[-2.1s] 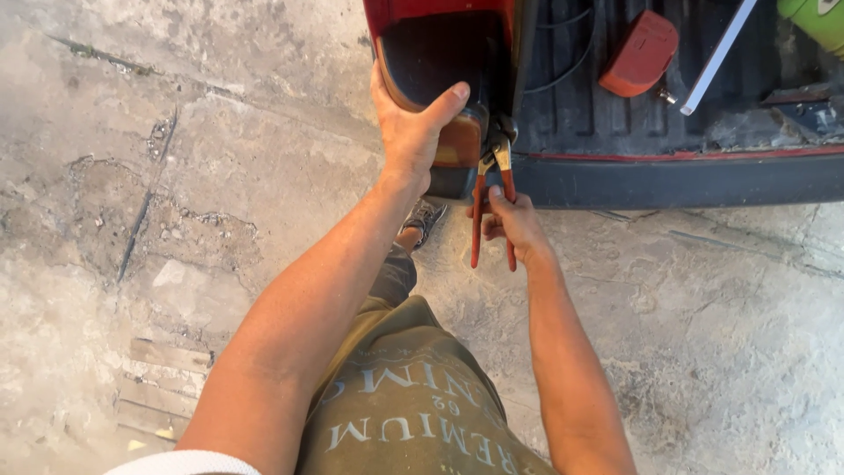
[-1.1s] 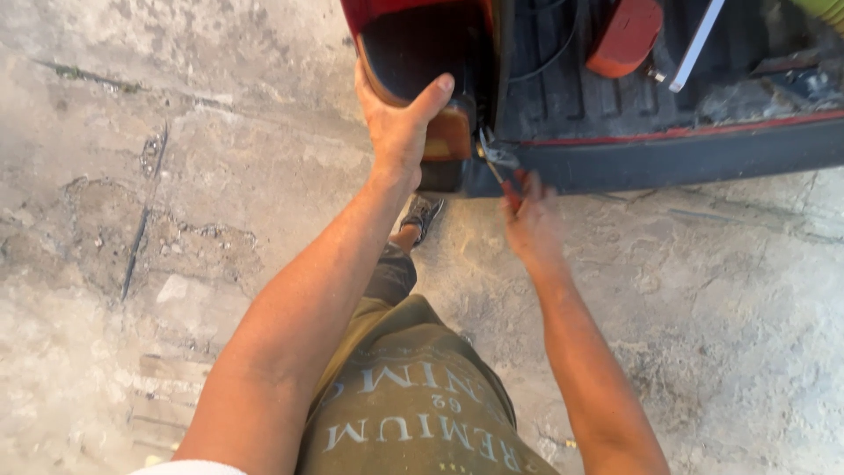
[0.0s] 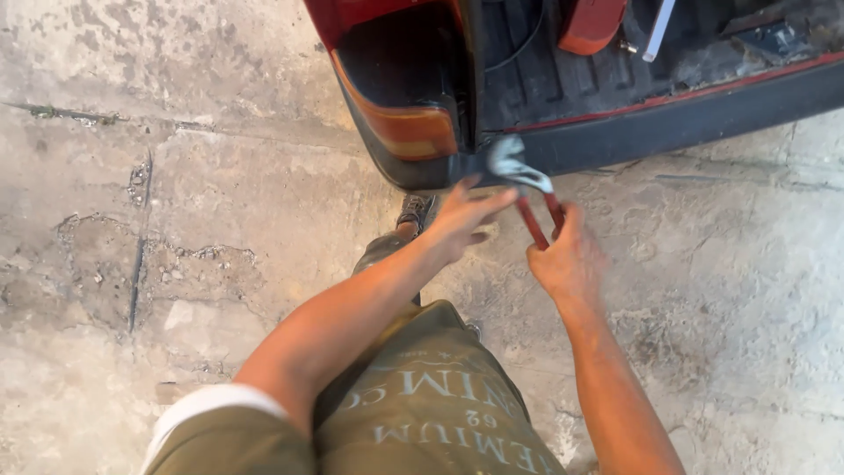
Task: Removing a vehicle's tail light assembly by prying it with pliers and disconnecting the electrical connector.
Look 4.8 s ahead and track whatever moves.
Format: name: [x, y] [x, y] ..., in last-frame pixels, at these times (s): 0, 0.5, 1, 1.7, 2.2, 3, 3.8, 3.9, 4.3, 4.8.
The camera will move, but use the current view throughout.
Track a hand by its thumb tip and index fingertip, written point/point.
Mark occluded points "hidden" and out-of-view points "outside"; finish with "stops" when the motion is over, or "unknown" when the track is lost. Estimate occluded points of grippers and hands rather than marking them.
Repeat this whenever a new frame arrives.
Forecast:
red-handled pliers: [531, 198] [522, 179] [508, 164] [512, 154] [531, 136] [529, 136] [526, 132] [524, 132] [513, 145] [499, 194]
left hand: [518, 190]/[473, 182] [539, 134]/[513, 158] [506, 118]/[495, 141] [509, 121]/[499, 138] [518, 100]/[512, 120] [451, 123]/[370, 32] [450, 126]/[382, 36] [449, 126]/[382, 35] [452, 127]/[384, 35] [454, 125]/[351, 42]
right hand: [532, 248]/[555, 211] [528, 215]/[533, 192] [525, 172]/[526, 149] [535, 214]/[539, 137] [577, 181]/[534, 118] [574, 156]/[559, 103] [554, 176]/[558, 115] [554, 176]/[556, 116] [530, 192]/[541, 176] [495, 212]/[487, 233]

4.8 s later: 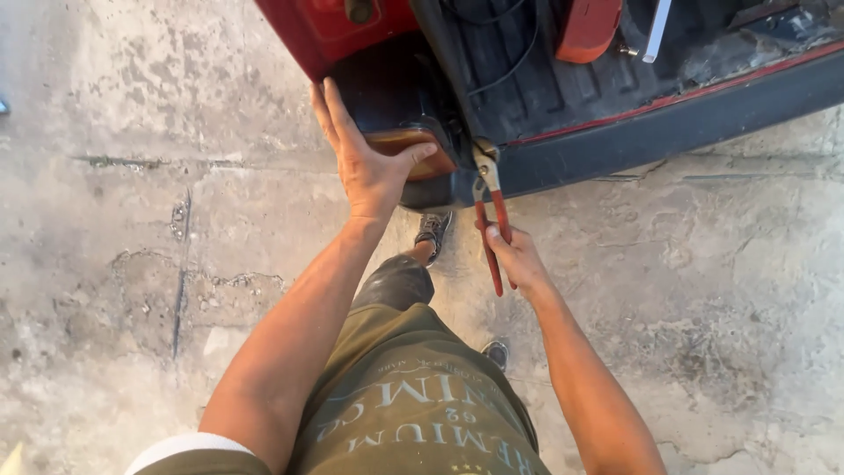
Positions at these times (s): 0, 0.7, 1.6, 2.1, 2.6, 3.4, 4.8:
red-handled pliers: [492, 207] [489, 219] [517, 95] stops
left hand: [435, 144]/[328, 78] [487, 183]/[482, 184] [364, 121]/[330, 122] [395, 96]/[331, 76] [376, 85]/[327, 82] [360, 90]/[326, 94] [356, 79]/[319, 78]
right hand: [488, 225]/[484, 247] [484, 243]/[475, 240] [508, 131]/[510, 142] [444, 142]/[452, 125] [460, 146]/[457, 146] [466, 137]/[467, 137] [455, 137]/[450, 139]

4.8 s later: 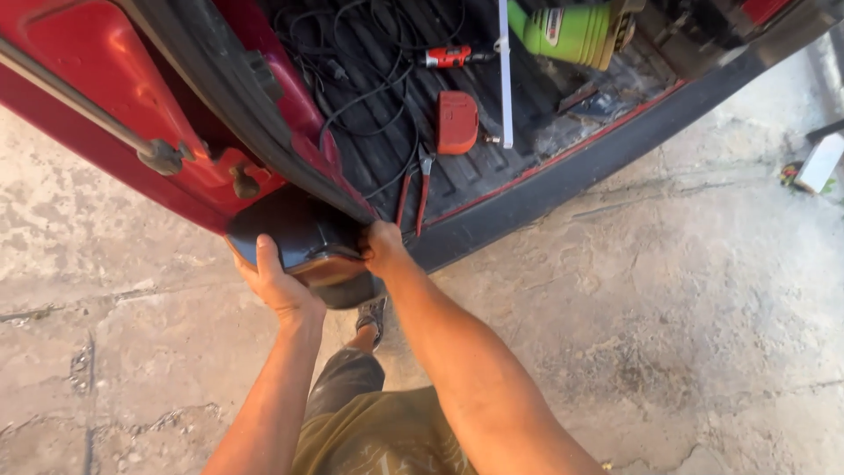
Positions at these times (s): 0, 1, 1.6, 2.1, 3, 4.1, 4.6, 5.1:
red-handled pliers: [415, 189] [427, 199] [492, 368] [455, 345] [414, 321] [392, 266] stops
left hand: [261, 216]/[226, 218] [270, 237]/[246, 222] [256, 226]/[229, 217] [252, 228]/[220, 219] [428, 286]/[411, 283] [400, 250]/[406, 260] [409, 253]/[401, 261] [408, 252]/[400, 265]
right hand: [369, 229]/[365, 232] [416, 236]/[433, 217] [483, 401]/[493, 389] [448, 362]/[451, 352] [427, 349]/[415, 339] [418, 295]/[407, 259] [411, 296]/[393, 270] [405, 285]/[406, 292]

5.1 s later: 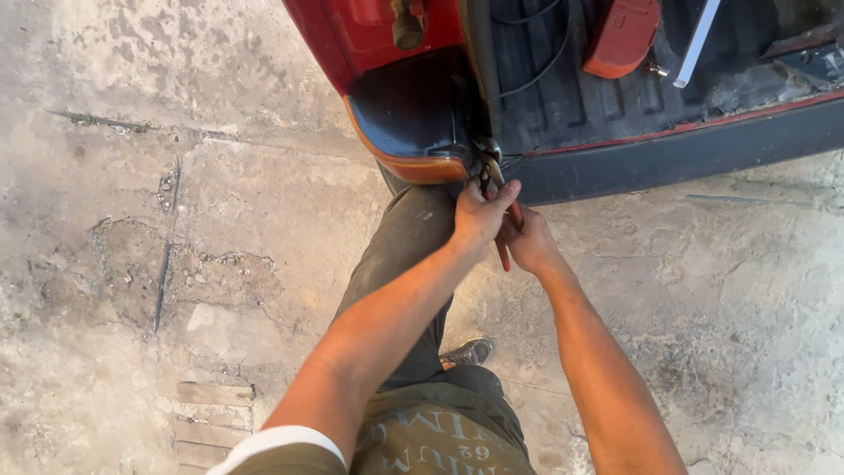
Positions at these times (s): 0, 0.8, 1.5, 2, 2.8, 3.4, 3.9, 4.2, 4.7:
red-handled pliers: [500, 198] [503, 205] [503, 202] [502, 210] [490, 214] [485, 221] [486, 224] [491, 228] [508, 246]
left hand: [518, 184]/[499, 194] [526, 182]/[484, 191] [522, 184]/[488, 189] [524, 180]/[495, 185] [507, 198]/[484, 183] [491, 198]/[491, 194] [491, 198]/[489, 201] [487, 204]/[489, 204] [521, 207]/[523, 211]
right hand: [498, 218]/[496, 225] [498, 218]/[487, 223] [474, 281]/[513, 219] [480, 264]/[515, 208] [471, 277]/[507, 200] [461, 275]/[495, 201] [472, 276]/[489, 209] [477, 276]/[488, 212] [492, 291]/[524, 250]

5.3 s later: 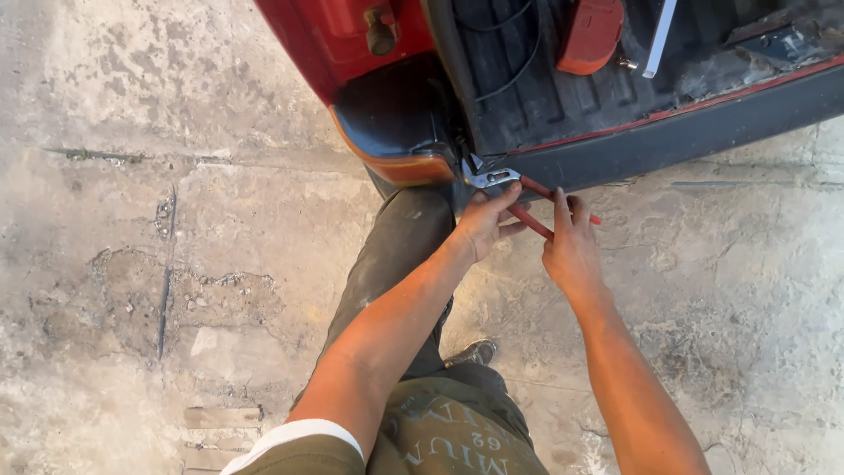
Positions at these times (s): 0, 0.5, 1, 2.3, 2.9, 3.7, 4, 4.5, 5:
red-handled pliers: [524, 198] [517, 181] [509, 177] [506, 176] [496, 190] [501, 264] [530, 318] [560, 312] [574, 287]
left hand: [522, 183]/[511, 183] [512, 169]/[508, 168] [508, 166]/[505, 167] [510, 165]/[505, 164] [494, 175]/[505, 191] [445, 223]/[421, 187] [435, 179]/[357, 93] [431, 160]/[354, 89] [432, 154]/[331, 146]
right hand: [553, 239]/[558, 190] [548, 220]/[547, 173] [539, 206]/[538, 172] [524, 201]/[541, 177] [504, 219]/[512, 199] [493, 299]/[494, 279] [514, 347]/[517, 325] [537, 345]/[546, 325] [551, 321]/[560, 295]

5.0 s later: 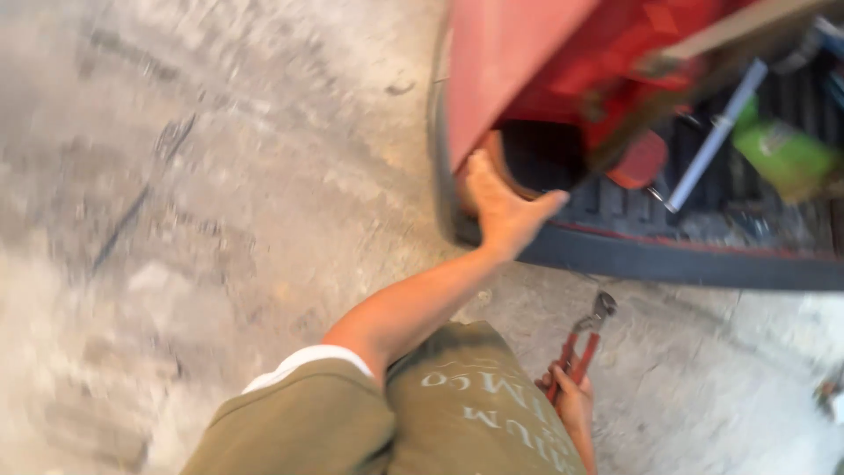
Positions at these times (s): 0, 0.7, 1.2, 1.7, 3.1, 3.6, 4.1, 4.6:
red-handled pliers: [580, 346] [578, 258] [549, 228] [527, 231] outside [838, 364] [781, 270] [789, 229]
left hand: [561, 198]/[474, 157] [471, 207]/[488, 215] [477, 205]/[486, 206] [456, 188]/[474, 217] [631, 406]/[632, 407] [834, 351]/[831, 358] [791, 258]/[778, 252] [789, 217]/[788, 207]
right hand: [554, 368]/[564, 349] [562, 276]/[589, 268] [544, 229]/[568, 218] [518, 239]/[550, 225] outside outside outside outside

